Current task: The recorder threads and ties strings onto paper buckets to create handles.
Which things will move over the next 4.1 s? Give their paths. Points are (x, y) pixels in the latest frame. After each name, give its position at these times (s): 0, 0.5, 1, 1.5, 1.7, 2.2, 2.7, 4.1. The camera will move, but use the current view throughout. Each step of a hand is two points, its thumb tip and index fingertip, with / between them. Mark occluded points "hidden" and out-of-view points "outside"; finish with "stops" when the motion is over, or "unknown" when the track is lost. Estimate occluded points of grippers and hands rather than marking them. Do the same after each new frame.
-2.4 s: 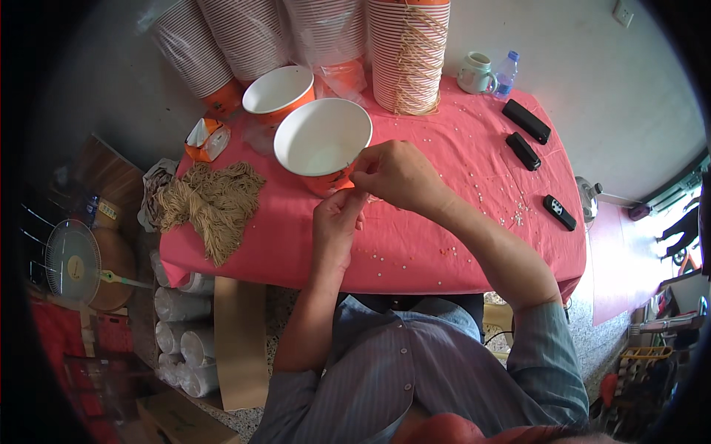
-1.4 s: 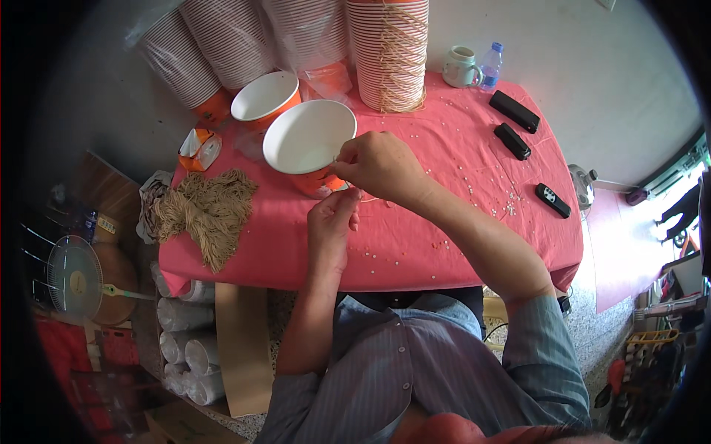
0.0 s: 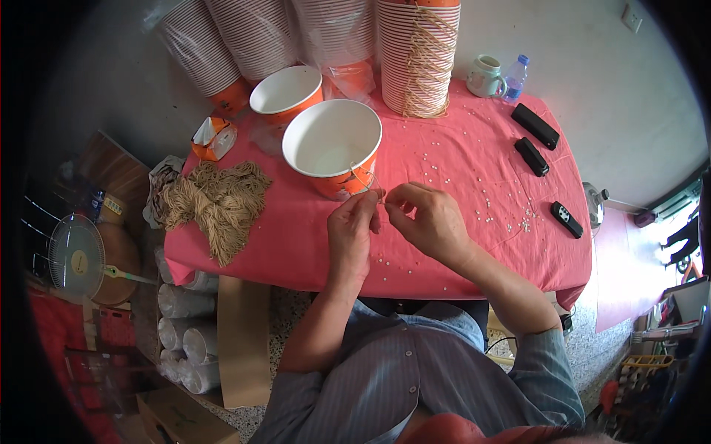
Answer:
piece of tan twine: (381, 199) (364, 193) (381, 201) (383, 203) (382, 202) (371, 195) (378, 190) (389, 204)
left hand: (371, 194)/(384, 193) (372, 200)/(374, 201) (381, 207)/(386, 205) (371, 202)/(386, 201) (371, 203)/(386, 203) (370, 204)/(381, 210) (377, 208)/(389, 209) (381, 205)/(394, 208)
right hand: (394, 208)/(393, 200) (375, 188)/(376, 181) (366, 179)/(370, 178) (401, 202)/(396, 200) (395, 210)/(390, 202) (377, 193)/(372, 195) (389, 180)/(382, 175) (402, 217)/(402, 215)

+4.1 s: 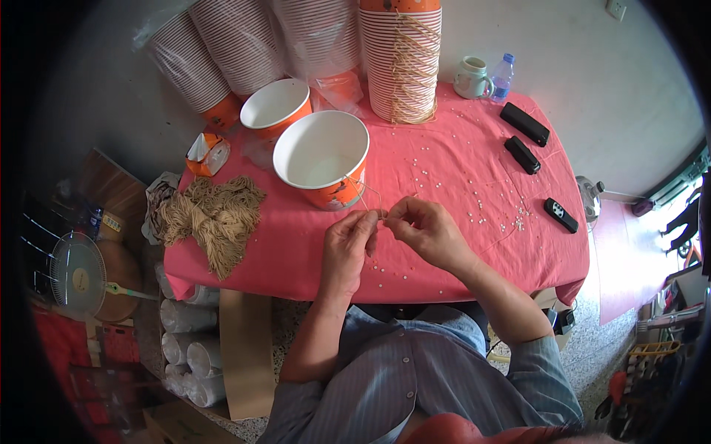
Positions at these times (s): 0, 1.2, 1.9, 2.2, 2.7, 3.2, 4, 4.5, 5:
orange paper bucket with white interior: (322, 159) (322, 159) (321, 157) (317, 157) (321, 157) (326, 154) (334, 157) (345, 158) (345, 158)
piece of tan twine: (380, 212) (373, 202) (386, 225) (389, 227) (385, 230) (387, 224) (350, 132) (412, 115) (377, 139)
left hand: (371, 213)/(385, 215) (370, 212)/(378, 204) (354, 186)/(364, 184) (340, 182)/(348, 178) (344, 185)/(354, 182) (339, 197)/(347, 189) (358, 188)/(355, 182) (372, 170)/(368, 153) (380, 149)/(387, 133)
right hand: (393, 224)/(393, 222) (391, 234)/(393, 231) (418, 274)/(421, 274) (446, 280)/(448, 280) (440, 292)/(440, 291) (453, 285)/(451, 279) (376, 45)/(357, 73) (453, 69)/(427, 55) (385, 110)/(381, 117)

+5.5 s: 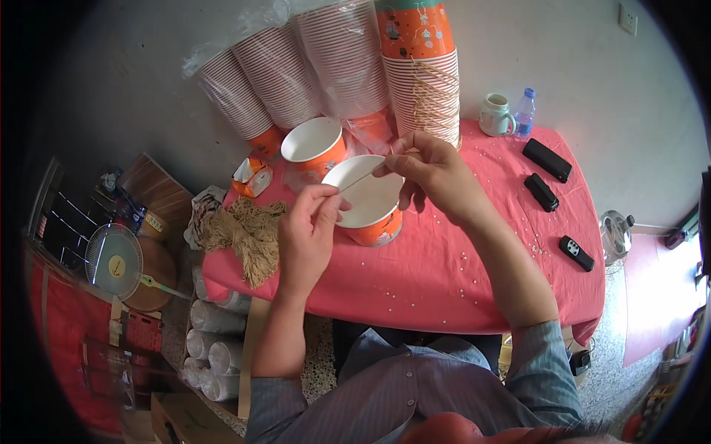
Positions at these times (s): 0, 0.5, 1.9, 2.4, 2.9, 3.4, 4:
orange paper bucket with white interior: (364, 199) (364, 199) (368, 213) (367, 216) (383, 212) (384, 205) (397, 207)
piece of tan twine: (361, 180) (362, 187) (422, 222) (422, 224) (369, 169) (355, 215) (359, 233)
left hand: (336, 195)/(340, 197) (362, 186)/(360, 175) (384, 238)/(361, 209) (372, 237)/(356, 220) (344, 217)/(342, 214) (347, 230)/(346, 222) (359, 232)/(360, 224)
right hand: (392, 158)/(392, 160) (364, 198)/(353, 169) (393, 182)/(389, 175) (390, 184)/(385, 179) (380, 180)/(375, 171) (359, 212)/(361, 207) (362, 223)/(364, 221)

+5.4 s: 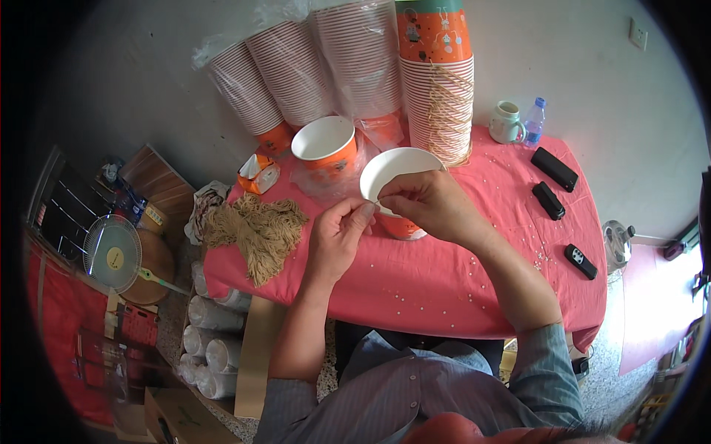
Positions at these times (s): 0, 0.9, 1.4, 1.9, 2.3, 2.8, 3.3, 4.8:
orange paper bucket with white interior: (402, 189) (402, 189) (397, 205) (399, 220) (402, 220) (406, 220) (423, 211) (420, 205)
piece of tan twine: (377, 204) (380, 212) (372, 231) (370, 249) (374, 250) (371, 246) (378, 239) (395, 204)
left hand: (371, 207)/(377, 211) (358, 183)/(359, 199) (354, 228)/(353, 233) (356, 242)/(355, 249) (359, 241)/(357, 249) (361, 237)/(361, 244) (374, 221)/(378, 228) (386, 208)/(387, 200)
right hand: (395, 202)/(387, 197) (397, 206)/(396, 204) (385, 227)/(383, 227) (382, 245)/(383, 247) (383, 246)/(384, 247) (382, 244)/(384, 247) (389, 245)/(396, 239) (401, 215)/(398, 213)

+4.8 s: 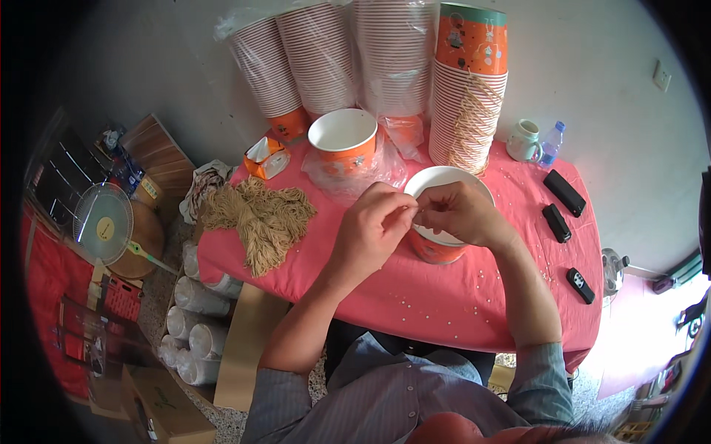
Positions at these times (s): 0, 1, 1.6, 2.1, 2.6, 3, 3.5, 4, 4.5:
piece of tan twine: (417, 209) (437, 213) (423, 208) (416, 215) (424, 206) (416, 213) (417, 214) (411, 215) (410, 213)
left hand: (409, 213)/(411, 204) (406, 217)/(406, 216) (422, 232)/(424, 233) (409, 216)/(410, 219) (405, 215)/(405, 216) (407, 205)/(410, 209) (412, 217)/(416, 213) (410, 218)/(410, 215) (403, 216)/(410, 217)
right hand: (421, 220)/(416, 218) (472, 197)/(464, 183) (434, 188)/(426, 183) (436, 214)/(433, 206) (440, 191)/(437, 190) (432, 221)/(432, 219) (430, 209)/(427, 207) (421, 215)/(421, 211) (425, 215)/(421, 211)

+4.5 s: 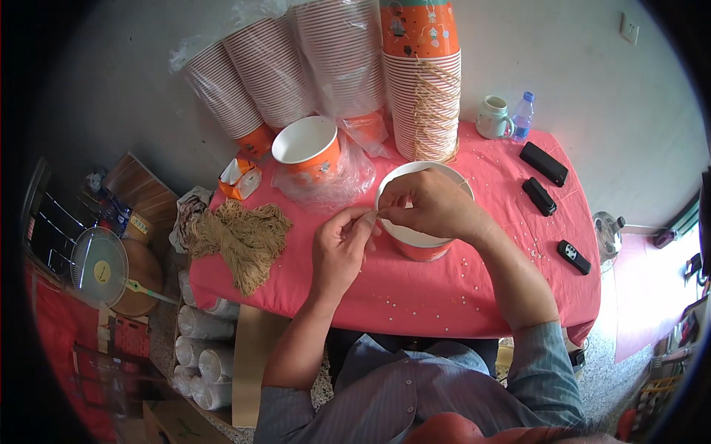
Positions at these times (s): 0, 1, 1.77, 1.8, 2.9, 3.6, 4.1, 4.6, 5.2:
piece of tan twine: (377, 213) (379, 216) (383, 219) (383, 219) (381, 216) (384, 219) (394, 202) (412, 171) (388, 202)
left hand: (370, 217)/(378, 217) (371, 219)/(374, 231) (370, 222)/(381, 227) (370, 222)/(380, 227) (372, 219)/(383, 220) (368, 223)/(376, 221) (394, 213)/(388, 206) (372, 213)/(371, 208) (373, 216)/(374, 213)
right hand: (391, 213)/(387, 209) (388, 214)/(384, 210) (394, 210)/(390, 204) (396, 209)/(390, 202) (396, 216)/(391, 213) (405, 211)/(382, 193) (404, 203)/(390, 192) (441, 146)/(436, 139) (410, 192)/(396, 182)

